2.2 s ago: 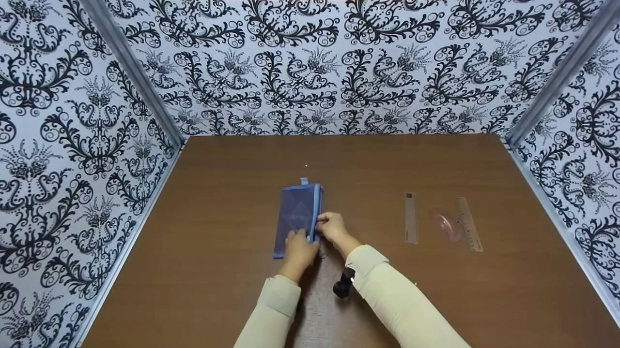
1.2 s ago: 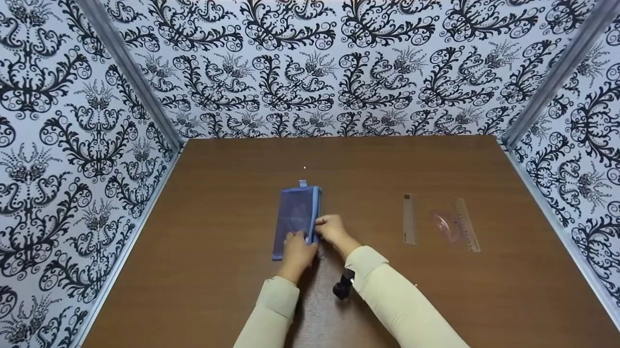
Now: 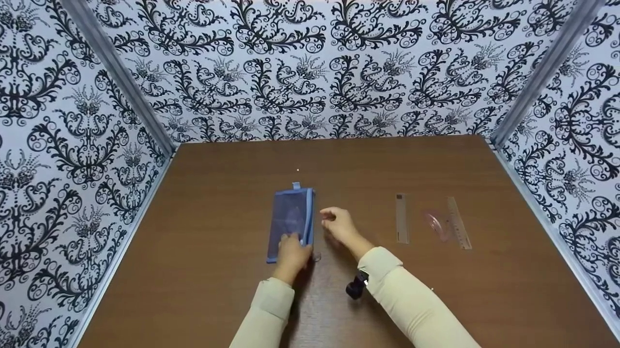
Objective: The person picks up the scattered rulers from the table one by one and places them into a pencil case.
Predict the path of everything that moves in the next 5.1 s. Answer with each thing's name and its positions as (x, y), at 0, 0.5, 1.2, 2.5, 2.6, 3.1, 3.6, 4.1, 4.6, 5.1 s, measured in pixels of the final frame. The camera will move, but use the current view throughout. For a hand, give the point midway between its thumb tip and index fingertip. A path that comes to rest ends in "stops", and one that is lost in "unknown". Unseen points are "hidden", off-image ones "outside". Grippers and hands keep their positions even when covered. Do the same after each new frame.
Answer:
right hand: (324, 221) (333, 218) (340, 214) (373, 209) (375, 209) (390, 210) (399, 213) (402, 214) (405, 217) (406, 218)

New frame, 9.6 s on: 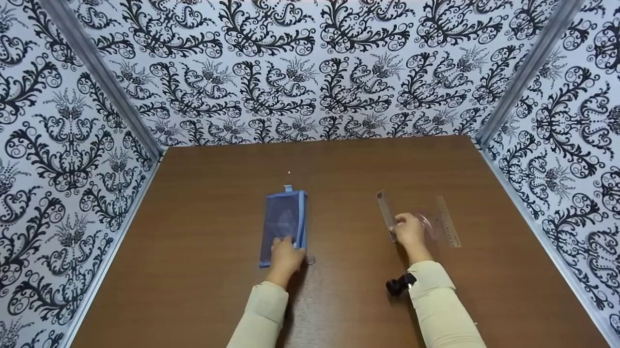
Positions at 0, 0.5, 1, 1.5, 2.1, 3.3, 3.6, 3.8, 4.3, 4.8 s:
clear straight ruler with dark logo: (387, 216) (386, 215) (386, 213) (379, 213) (368, 213) (342, 221) (336, 223) (332, 224) (324, 224) (317, 223)
right hand: (396, 226) (396, 225) (395, 224) (387, 224) (377, 225) (351, 233) (345, 234) (342, 234) (334, 234) (327, 232)

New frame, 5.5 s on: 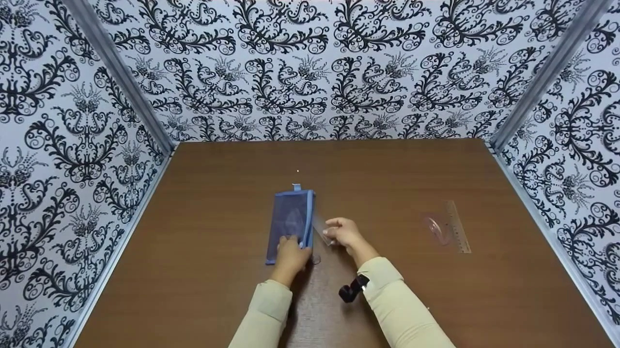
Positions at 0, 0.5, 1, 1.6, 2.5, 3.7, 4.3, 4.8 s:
clear straight ruler with dark logo: (317, 223) (313, 224) (309, 224) (305, 225) (301, 224) (300, 225) stops
right hand: (326, 231) (323, 232) (319, 232) (318, 231) (315, 232) stops

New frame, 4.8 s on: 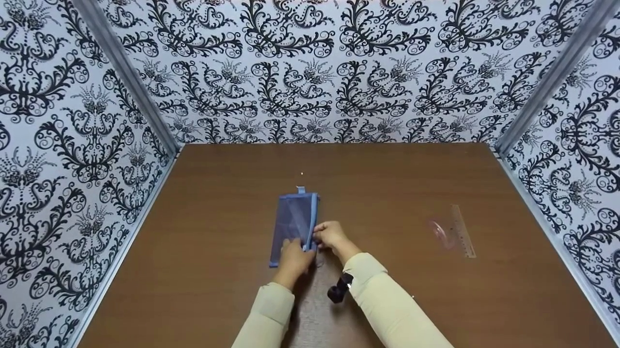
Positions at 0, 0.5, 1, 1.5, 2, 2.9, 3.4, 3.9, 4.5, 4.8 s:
right hand: (315, 238) (318, 235) (324, 229) (333, 223) (343, 220) (360, 213) (367, 211) (380, 215) unknown

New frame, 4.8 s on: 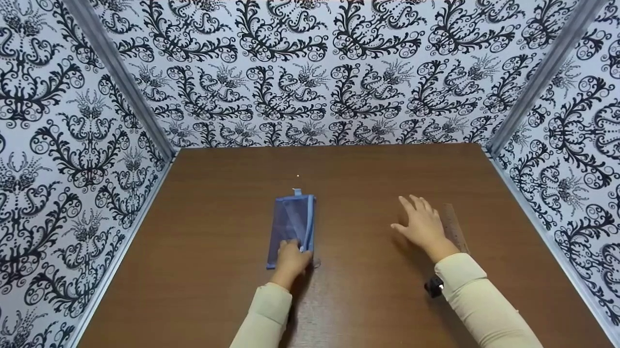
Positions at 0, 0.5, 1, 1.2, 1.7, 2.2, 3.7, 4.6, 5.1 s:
right hand: (399, 213) (409, 215) (422, 217) (425, 218) (430, 221) (435, 222) (439, 227) stops

